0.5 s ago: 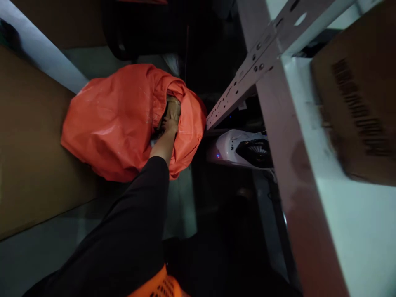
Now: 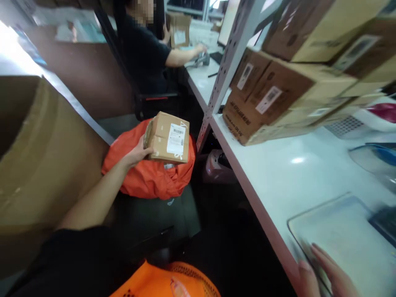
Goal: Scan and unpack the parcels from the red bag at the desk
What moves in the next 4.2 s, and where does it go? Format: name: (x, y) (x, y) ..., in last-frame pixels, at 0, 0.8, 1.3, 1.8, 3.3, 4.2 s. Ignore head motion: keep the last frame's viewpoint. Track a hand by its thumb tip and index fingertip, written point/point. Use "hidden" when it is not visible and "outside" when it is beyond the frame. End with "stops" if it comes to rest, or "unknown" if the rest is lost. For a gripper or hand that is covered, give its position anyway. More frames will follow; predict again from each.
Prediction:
worn cardboard parcel with white label: (168, 138) outside outside outside outside outside

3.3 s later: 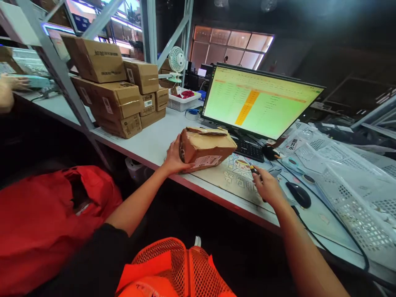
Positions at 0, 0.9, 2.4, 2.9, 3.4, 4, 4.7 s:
worn cardboard parcel with white label: (207, 149) (188, 151) (221, 178) (215, 161) stops
black and yellow utility knife: (256, 174) (222, 182) (271, 200) (289, 201) (248, 153) (262, 165) (303, 168)
left hand: (194, 166)/(180, 132) (184, 167)/(192, 134) (192, 188)/(188, 152) (193, 172)/(186, 143) unknown
right hand: (253, 173)/(251, 165) (217, 177)/(212, 167) (255, 177)/(259, 191) (273, 180)/(273, 183) (225, 146)/(218, 130) (257, 159)/(258, 156) (263, 161)/(267, 163)

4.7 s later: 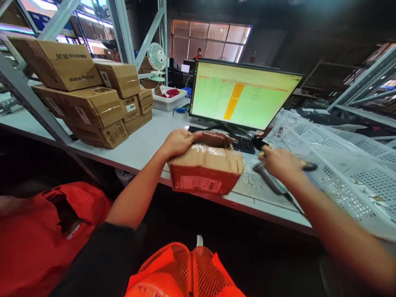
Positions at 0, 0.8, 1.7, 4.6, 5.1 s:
worn cardboard parcel with white label: (206, 167) (208, 171) (213, 176) hidden hidden
black and yellow utility knife: (291, 162) (258, 190) stops
left hand: (206, 135)/(188, 148) (214, 138)/(193, 146) (223, 150)/(224, 152) unknown
right hand: (253, 159)/(258, 160) (202, 157)/(211, 156) (255, 184)/(245, 173) unknown

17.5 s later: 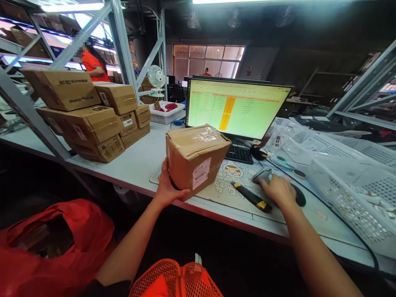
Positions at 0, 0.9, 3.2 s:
gray barcode scanner: (265, 177) hidden (269, 186)
black and yellow utility knife: (251, 197) (251, 197) (213, 174)
larger taped cardboard parcel: (197, 160) hidden (151, 164)
right hand: (260, 177)/(268, 177) (229, 165)/(230, 160) (203, 161)/(203, 166)

